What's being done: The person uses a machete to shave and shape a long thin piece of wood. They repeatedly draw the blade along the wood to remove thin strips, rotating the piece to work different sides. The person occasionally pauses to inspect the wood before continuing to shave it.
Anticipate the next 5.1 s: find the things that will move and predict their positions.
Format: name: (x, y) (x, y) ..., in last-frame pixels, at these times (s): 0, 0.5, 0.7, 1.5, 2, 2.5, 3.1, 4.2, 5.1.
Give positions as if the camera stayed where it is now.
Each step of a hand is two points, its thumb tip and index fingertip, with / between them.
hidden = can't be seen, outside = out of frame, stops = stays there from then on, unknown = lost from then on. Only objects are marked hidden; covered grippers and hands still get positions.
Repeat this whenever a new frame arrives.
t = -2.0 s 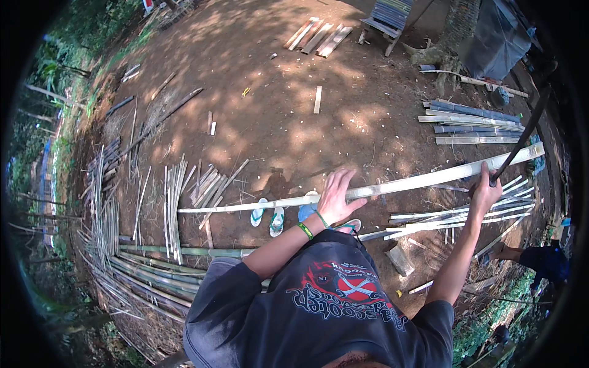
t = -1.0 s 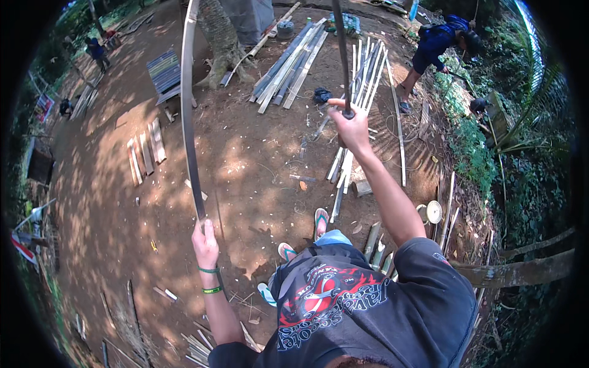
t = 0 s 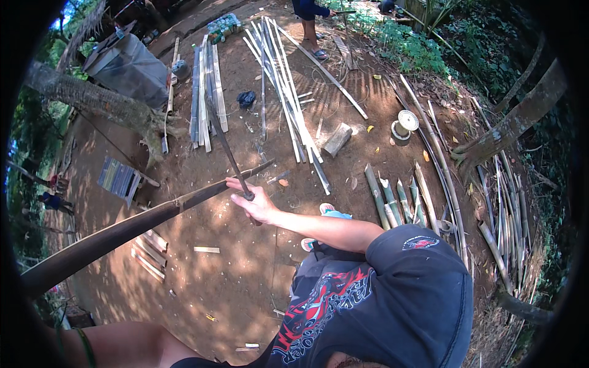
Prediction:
machete: (229, 155) (286, 120) (300, 135) (341, 191) (329, 274) (319, 264) (225, 135) (235, 69) (268, 162)
long bamboo slat with dark outer skin: (156, 215) (198, 201) (217, 205) (262, 214) (259, 221) (275, 186) (279, 142) (199, 154) (190, 118)
right hand: (233, 197)/(231, 180) (288, 168)/(284, 160) (309, 179)/(307, 176) (334, 223)/(339, 228) (315, 295)/(318, 302) (302, 283)/(302, 289) (220, 152)/(222, 155) (231, 92)/(232, 91) (263, 178)/(262, 180)

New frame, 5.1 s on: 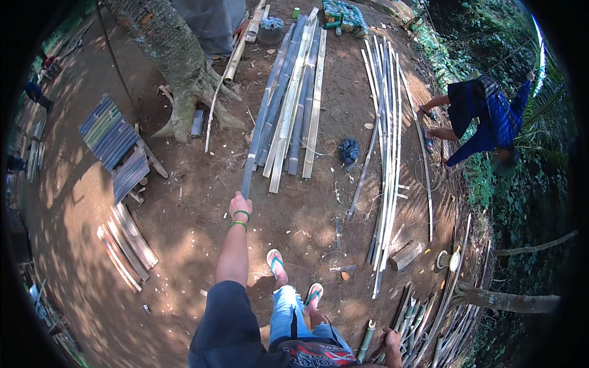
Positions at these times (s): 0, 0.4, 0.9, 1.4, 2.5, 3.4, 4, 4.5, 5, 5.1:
machete: (396, 317) (386, 292) (377, 275) (378, 238) (380, 235) (399, 285) (424, 332) (418, 318) (416, 326) (423, 329)
long bamboo slat with dark outer skin: (260, 115) (256, 108) (224, 144) stops
pale bamboo slat: (366, 164) (366, 164) (366, 164) (366, 164) (376, 162) (387, 248) (410, 275) (404, 326) (391, 341) (391, 348)
left hand: (248, 200)/(241, 198) (237, 196)/(229, 195) (270, 232)/(264, 239) (337, 244)/(332, 243) (364, 209)/(356, 210) (350, 316)/(351, 324) (397, 339)/(392, 344) outside outside outside
right hand: (385, 330)/(384, 332) (375, 320)/(376, 324) (369, 295)/(370, 298) (367, 255)/(367, 258) (371, 251)/(371, 255) (389, 306)/(389, 311) (399, 360)/(400, 358) (396, 344)/(396, 340) (387, 350)/(391, 347) (393, 351)/(397, 347)

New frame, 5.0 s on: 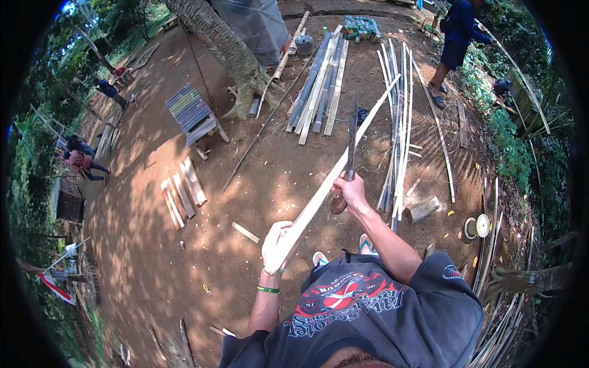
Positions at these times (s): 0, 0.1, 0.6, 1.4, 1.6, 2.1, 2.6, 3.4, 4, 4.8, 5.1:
machete: (352, 143) (355, 140) (354, 135) (352, 131) (318, 146) (321, 146) (256, 172) (257, 168) (283, 162) (322, 171) (294, 167)
pale bamboo slat: (337, 168) (333, 169) (334, 164) (344, 146) (351, 145) (365, 160) (364, 165) (353, 167) (355, 155) (339, 147) (343, 147)
left hand: (275, 228)/(291, 227) (282, 236)/(280, 222) (294, 257)/(270, 210) (263, 212)/(277, 192) (234, 248)/(281, 203) (292, 275)/(290, 213) (287, 233)/(284, 225) (278, 233)/(280, 215) (266, 224)/(271, 211) (295, 184)/(282, 202) (295, 188)/(287, 203)
right hand: (335, 179)/(340, 178) (337, 173)/(341, 171) (333, 167)/(338, 165) (348, 197)/(355, 203) (338, 220)/(345, 222) (348, 231)/(347, 235) (330, 249)/(335, 245) (328, 240)/(334, 242) (334, 230)/(341, 235) (356, 228)/(359, 239) (346, 239)/(351, 243)

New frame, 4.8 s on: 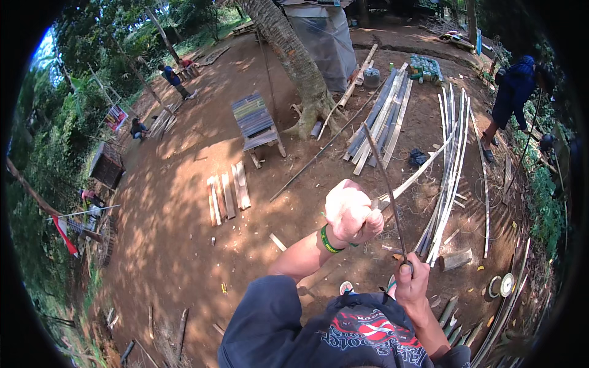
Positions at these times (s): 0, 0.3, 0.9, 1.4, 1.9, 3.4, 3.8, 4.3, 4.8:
machete: (390, 198) (369, 188) (387, 177) (353, 196) (409, 183) (401, 152) (398, 149) (327, 200) (329, 208)
pale bamboo slat: (414, 178) (420, 178) (434, 175) (435, 158) (437, 152) (380, 181) (379, 175) (382, 172) (389, 175)
left hand: (377, 201)/(366, 213) (380, 203)/(371, 215) (350, 215)/(352, 211) (318, 194)/(329, 198) (317, 171)/(327, 178) (353, 201)/(352, 199) (343, 201)/(343, 200) (361, 191)/(354, 188) (365, 202)/(363, 195)
right hand: (409, 255)/(407, 267) (401, 262)/(402, 268) (410, 240)/(412, 249) (408, 231)/(416, 235) (427, 225)/(426, 235) (372, 186)/(379, 187) (399, 204)/(397, 215) (381, 256)/(389, 252) (391, 240)/(408, 239)

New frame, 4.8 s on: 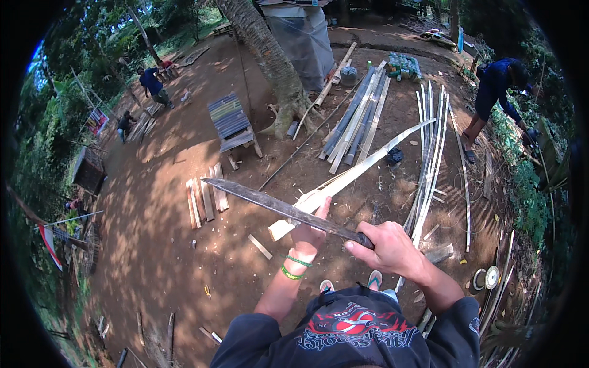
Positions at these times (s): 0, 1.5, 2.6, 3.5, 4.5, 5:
machete: (287, 211) (325, 202) (349, 189) (363, 181) (360, 178) (338, 203)
pale bamboo slat: (350, 176) (363, 168) (372, 174) (387, 169) (384, 171) (358, 190)
left hand: (326, 203)/(323, 197) (337, 197)/(333, 188) (351, 196)/(353, 185) (343, 199)/(344, 193) (356, 195)/(354, 190) (255, 256)/(320, 224)
right hand: (350, 241)/(371, 239) (390, 245)/(408, 245) (397, 247)/(414, 248) (408, 206)/(420, 209) (382, 231)/(387, 239) (365, 244)/(373, 248)

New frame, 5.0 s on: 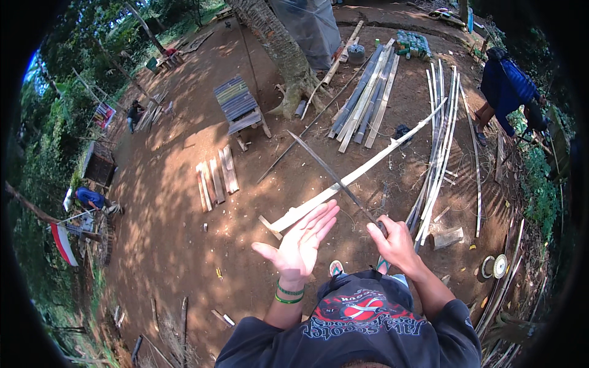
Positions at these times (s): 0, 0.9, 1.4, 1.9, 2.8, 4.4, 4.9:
machete: (341, 184) (286, 208) (296, 204) (377, 172) (398, 169) (238, 165) (340, 178)
pale bamboo slat: (359, 171) (343, 169) (351, 167) (367, 169) (381, 164) (269, 206) (308, 191)
left hand: (252, 240)/(321, 206) (286, 219)/(290, 224) (295, 220)/(302, 223) (300, 228)/(307, 233) (296, 231)/(301, 239) (191, 255)/(199, 223) (182, 249)/(214, 256)
right hand: (369, 227)/(378, 232) (328, 242)/(344, 244) (343, 230)/(357, 234) (390, 204)/(400, 213) (408, 191)/(419, 201) (279, 206)/(285, 191) (373, 216)/(379, 215)

